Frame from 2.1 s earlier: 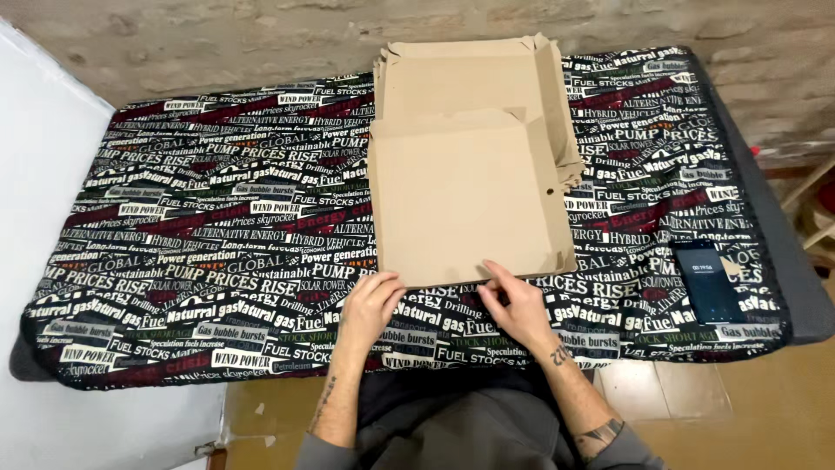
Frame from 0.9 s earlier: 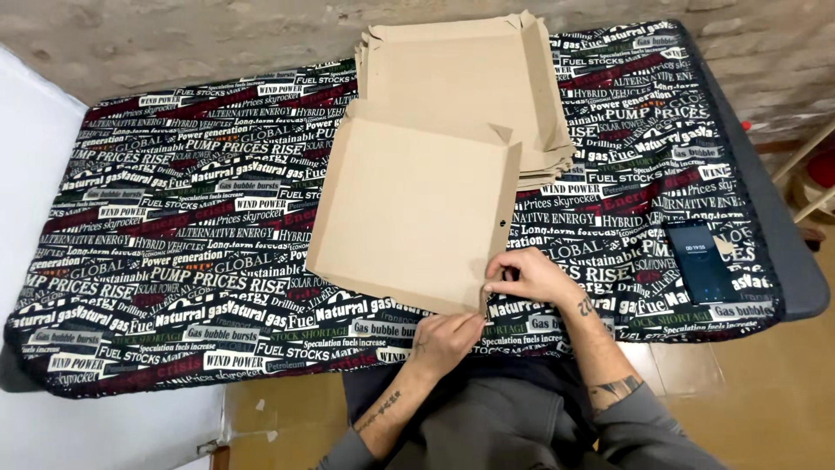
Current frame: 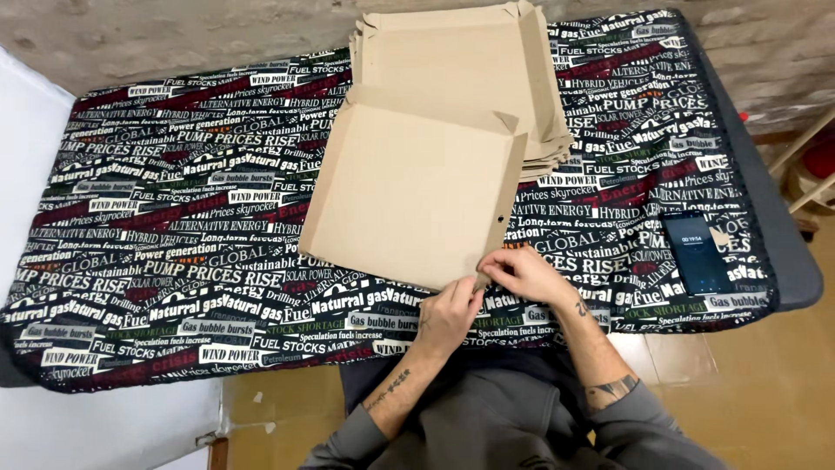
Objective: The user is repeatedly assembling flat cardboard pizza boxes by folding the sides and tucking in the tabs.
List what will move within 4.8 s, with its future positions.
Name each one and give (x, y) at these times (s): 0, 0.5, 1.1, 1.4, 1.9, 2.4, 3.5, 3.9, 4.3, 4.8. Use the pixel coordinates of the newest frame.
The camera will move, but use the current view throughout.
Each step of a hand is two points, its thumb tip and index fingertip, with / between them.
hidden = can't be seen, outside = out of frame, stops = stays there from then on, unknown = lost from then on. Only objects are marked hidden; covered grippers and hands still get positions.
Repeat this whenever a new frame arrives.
cardboard pizza box lid with hole: (414, 193) (449, 248) (452, 248) (452, 247) (452, 250) (451, 258) (328, 223) (220, 225) (225, 215) (193, 221)
left hand: (482, 290)/(476, 291) (405, 342)/(384, 288) (383, 162)/(374, 147) (366, 141)/(368, 142) (369, 165)/(376, 146) (371, 163)/(371, 159) (239, 282)/(236, 277) (192, 292)/(180, 292) (224, 282)/(199, 288) (196, 294)/(165, 304)
right hand: (483, 270)/(480, 272) (548, 318)/(544, 321) (540, 243)/(548, 213) (540, 243)/(545, 211) (542, 246)/(545, 216) (543, 248)/(547, 218) (531, 254)/(535, 221) (528, 256)/(526, 231) stops

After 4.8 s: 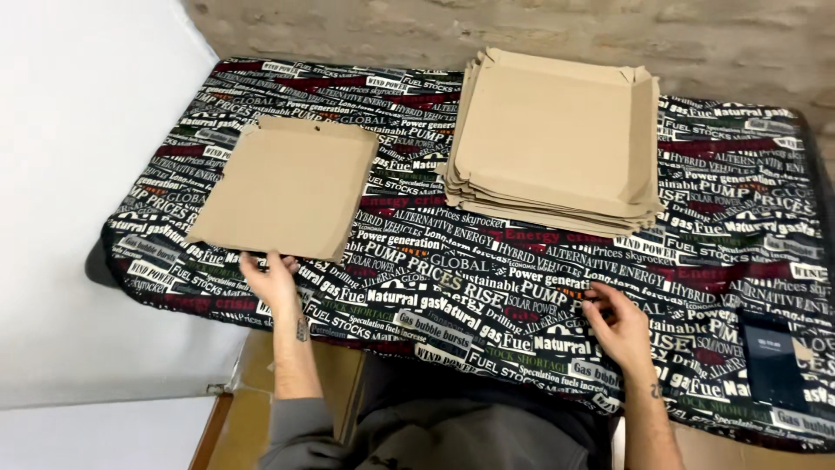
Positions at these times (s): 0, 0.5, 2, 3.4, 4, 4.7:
cardboard pizza box base: (557, 133) (558, 134) (558, 133) (540, 191) (536, 204) (512, 227)
left hand: (272, 252)/(243, 252) (464, 179)/(466, 174) (468, 161)/(464, 158) (463, 292)/(462, 267) (468, 278)/(471, 276) (436, 304)/(437, 297)
right hand: (586, 305)/(592, 285) (586, 307)/(592, 289) (588, 305)/(592, 286) (524, 267)/(527, 267) (517, 287)/(521, 286) (521, 325)/(525, 294)

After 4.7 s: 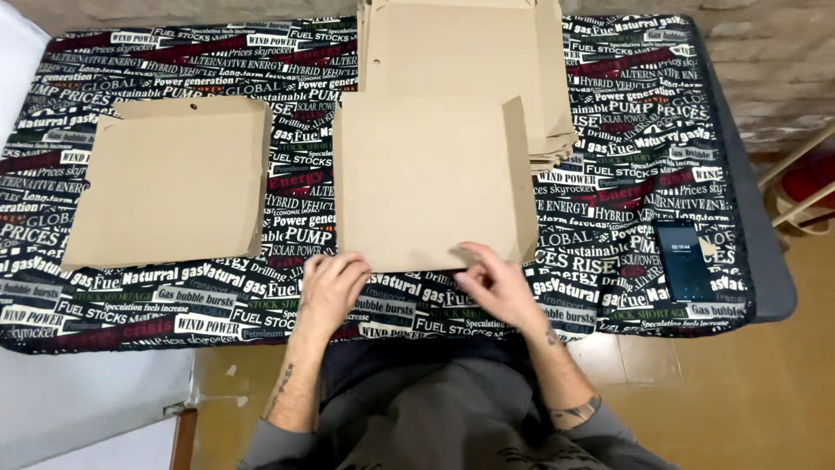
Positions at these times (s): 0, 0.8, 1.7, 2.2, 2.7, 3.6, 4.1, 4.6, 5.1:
cardboard pizza box lid with hole: (172, 183) (172, 183) (172, 183) (172, 183) (172, 183) (189, 187) (233, 147) (446, 174) (462, 277)
cardboard pizza box base: (434, 181) (402, 200) (412, 194) (443, 238) (439, 267) (430, 271) (430, 273) (434, 351) (436, 306)
left hand: (370, 278)/(369, 270) (470, 307)/(456, 319) (469, 300)/(449, 311) (385, 281)/(372, 277) (336, 258)/(327, 250) (262, 244)/(254, 244) (151, 351)/(132, 328) (264, 297)/(300, 251) (348, 360)/(337, 355)
right hand: (458, 281)/(456, 249) (476, 284)/(469, 271) (471, 297)/(469, 285) (524, 275)/(542, 290) (522, 289)/(514, 277) (507, 207)/(519, 193) (507, 200)/(504, 196) (565, 227)/(533, 212) (570, 321)/(582, 299)

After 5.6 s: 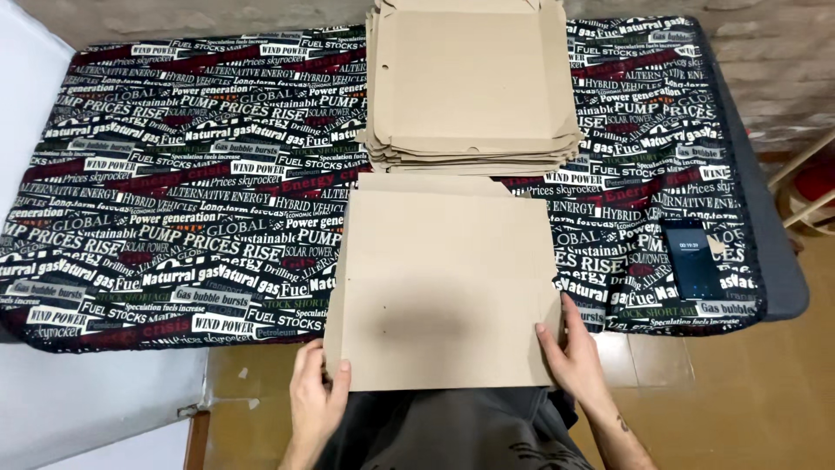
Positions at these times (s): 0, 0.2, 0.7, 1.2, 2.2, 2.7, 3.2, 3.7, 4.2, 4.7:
cardboard pizza box lid with hole: (446, 291) (440, 295) (444, 286) (437, 264) (429, 277) (426, 280) (423, 281) (439, 258) (372, 221) (231, 210)
left hand: (343, 364)/(333, 362) (351, 369)/(338, 372) (355, 353)/(341, 335) (362, 351)/(347, 325) (284, 231)/(316, 218) (280, 231)/(317, 220) (286, 220)/(295, 186) (352, 286)/(328, 239) (279, 288)/(278, 270) (149, 294)/(158, 285)
right hand: (541, 328)/(566, 295) (530, 324)/(551, 298) (519, 327)/(527, 303) (523, 296)/(534, 270) (529, 308)/(534, 268) (530, 306)/(535, 268) (525, 305)/(531, 269) (536, 280)/(543, 253) (457, 253)/(473, 215) (421, 281)/(413, 254)

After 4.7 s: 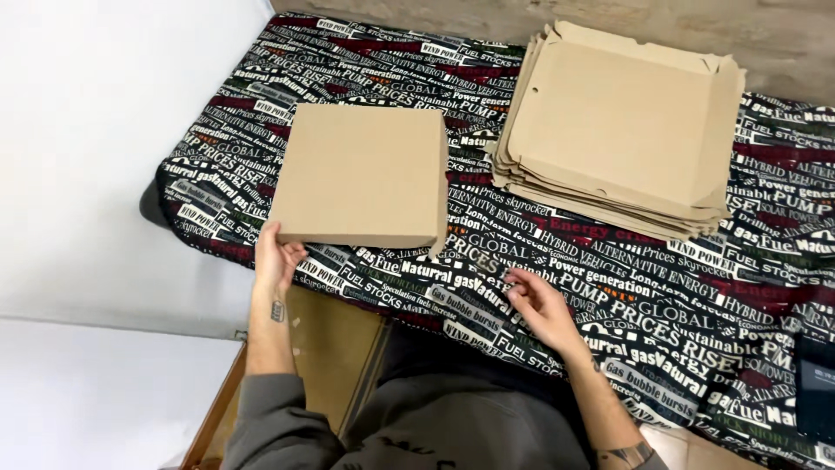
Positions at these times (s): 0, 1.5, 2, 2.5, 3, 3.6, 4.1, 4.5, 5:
cardboard pizza box lid with hole: (363, 174) (349, 163) (350, 163) (349, 164) (350, 163) (335, 117) (304, 75) (298, 56) (302, 59)
left hand: (275, 222)/(281, 218) (379, 239)/(385, 215) (378, 239)/(384, 211) (385, 240)/(389, 220) (414, 237)/(382, 210) (367, 197)/(348, 165) (341, 147)/(324, 124) (333, 123)/(319, 98) (529, 156)/(533, 135)
right hand: (510, 295)/(510, 268) (403, 244)/(407, 205) (410, 236)/(409, 206) (412, 243)/(409, 227) (453, 268)/(460, 253) (551, 303)/(554, 287) (550, 301)/(552, 290) (547, 296)/(546, 288) (544, 297)/(544, 286)

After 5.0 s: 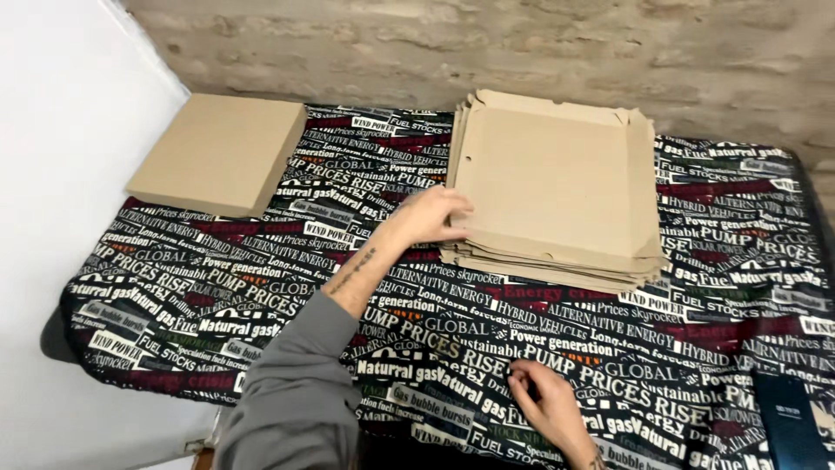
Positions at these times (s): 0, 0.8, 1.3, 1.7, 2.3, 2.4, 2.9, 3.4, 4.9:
cardboard pizza box lid with hole: (557, 181) (557, 175) (554, 251) (539, 270) (545, 271) (547, 268) (512, 274) (526, 275) (549, 301)
left hand: (471, 238)/(472, 214) (492, 226)/(475, 234) (491, 345)/(494, 340) (449, 374)/(447, 370) (480, 381)/(481, 375) (462, 374)/(472, 364) (422, 361)/(419, 357) (418, 384)/(423, 377) (445, 384)/(445, 383)
right hand: (512, 382)/(510, 369) (512, 386)/(510, 368) (529, 368)/(555, 333) (514, 368)/(518, 366) (512, 376)/(517, 365) (528, 371)/(528, 365) (561, 364)/(577, 331) (497, 379)/(496, 373) (512, 411)/(506, 398)

